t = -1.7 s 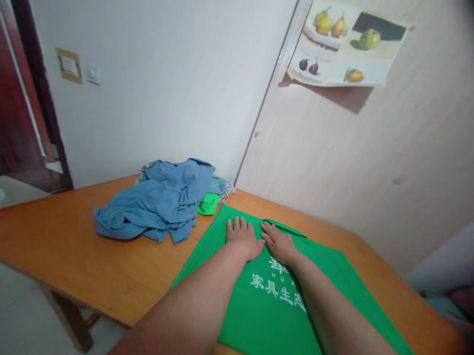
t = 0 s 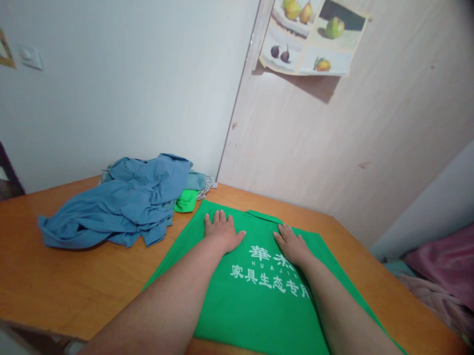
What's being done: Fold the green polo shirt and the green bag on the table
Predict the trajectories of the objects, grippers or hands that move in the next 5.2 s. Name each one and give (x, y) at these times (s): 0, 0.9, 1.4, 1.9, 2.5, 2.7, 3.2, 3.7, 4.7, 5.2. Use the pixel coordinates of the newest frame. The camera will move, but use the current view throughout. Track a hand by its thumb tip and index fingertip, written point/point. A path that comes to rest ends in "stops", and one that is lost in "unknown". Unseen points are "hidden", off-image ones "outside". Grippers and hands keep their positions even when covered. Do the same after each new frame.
left hand: (245, 232)/(230, 216) (255, 243)/(249, 228) (255, 241)/(244, 225) (250, 235)/(238, 220) unknown
right hand: (274, 234)/(278, 226) (257, 238)/(257, 226) (272, 236)/(278, 227) (293, 234)/(298, 232) (293, 234)/(297, 232) (301, 232)/(304, 234) (287, 235)/(292, 230) (287, 235)/(292, 230) (279, 234)/(283, 228) (291, 232)/(293, 230)

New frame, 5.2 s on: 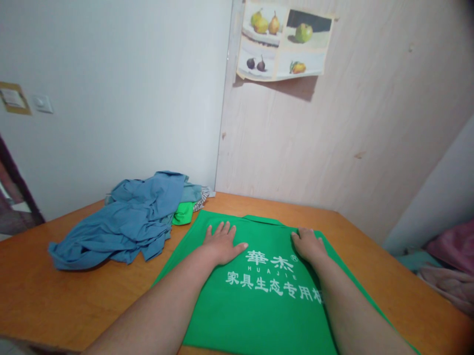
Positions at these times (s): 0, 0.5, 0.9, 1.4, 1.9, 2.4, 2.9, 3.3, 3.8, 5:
left hand: (249, 243)/(235, 228) (249, 245)/(235, 228) (250, 244)/(237, 228) (251, 246)/(242, 231) (252, 247)/(244, 232) unknown
right hand: (291, 232)/(295, 231) (281, 235)/(284, 229) (272, 234)/(275, 225) (262, 240)/(264, 230) (248, 230)/(246, 221) (243, 228)/(244, 220) (241, 229)/(243, 219) (244, 225)/(244, 218) (253, 243)/(257, 232) (292, 269)/(297, 253)

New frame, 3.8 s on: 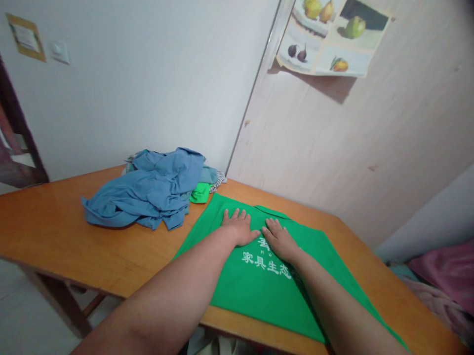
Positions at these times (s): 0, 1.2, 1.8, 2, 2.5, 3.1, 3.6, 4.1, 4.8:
right hand: (262, 231)/(265, 222) (298, 260)/(301, 247) (300, 269)/(305, 255) (300, 276)/(303, 258) (343, 279)/(347, 271) (344, 293)/(347, 279) (317, 280)/(319, 263) (307, 257)/(311, 247) (284, 231)/(289, 224)

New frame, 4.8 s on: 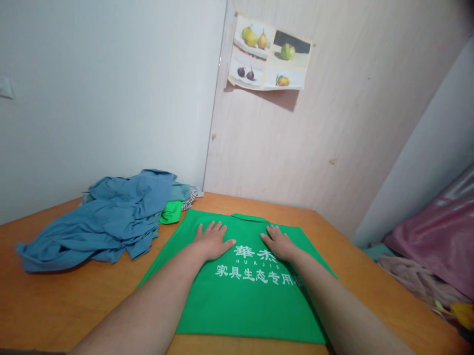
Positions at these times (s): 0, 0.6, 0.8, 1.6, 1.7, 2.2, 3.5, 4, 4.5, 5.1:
left hand: (236, 240)/(226, 228) (237, 241)/(227, 228) (237, 241)/(227, 228) (241, 233)/(232, 225) (240, 233)/(229, 224) (221, 231)/(209, 220) (203, 261)/(195, 240) (203, 263)/(198, 246) (189, 286)/(185, 254) (205, 292)/(202, 258)
right hand: (263, 235)/(269, 227) (261, 229)/(267, 224) (242, 235)/(245, 225) (239, 239)/(242, 229) stops

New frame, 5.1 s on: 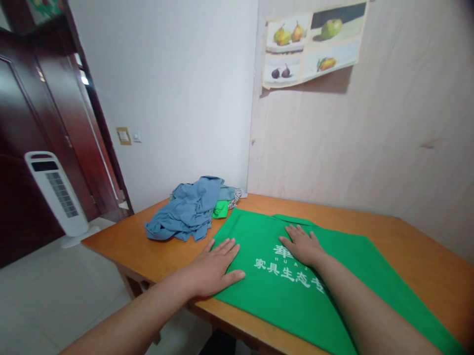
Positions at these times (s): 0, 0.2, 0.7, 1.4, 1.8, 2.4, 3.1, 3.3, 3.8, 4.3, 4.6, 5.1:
left hand: (245, 275)/(244, 248) (258, 269)/(254, 249) (284, 229)/(283, 233) (278, 225)/(274, 222) (272, 224)/(273, 218) (274, 224)/(273, 220) (287, 229)/(287, 226) stops

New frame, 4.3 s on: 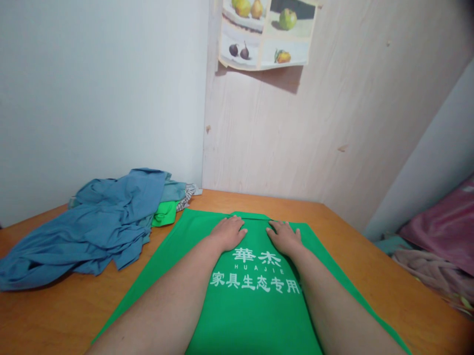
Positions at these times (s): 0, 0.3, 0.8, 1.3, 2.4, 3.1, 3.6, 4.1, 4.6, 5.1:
left hand: (247, 232)/(246, 225) (247, 232)/(246, 226) (247, 232)/(246, 225) (247, 231)/(246, 225) (241, 231)/(237, 219) (235, 224)/(232, 217) (240, 231)/(232, 219) (218, 220)/(209, 216) (223, 223)/(220, 219) (209, 209)/(203, 211)
right hand: (268, 229)/(270, 223) (269, 229)/(271, 226) (264, 231)/(268, 224) (276, 227)/(285, 223) (275, 228)/(284, 223) (265, 226)/(269, 217) (266, 232)/(273, 223) (293, 227)/(296, 224) (275, 231)/(279, 225) (294, 228)/(299, 225)

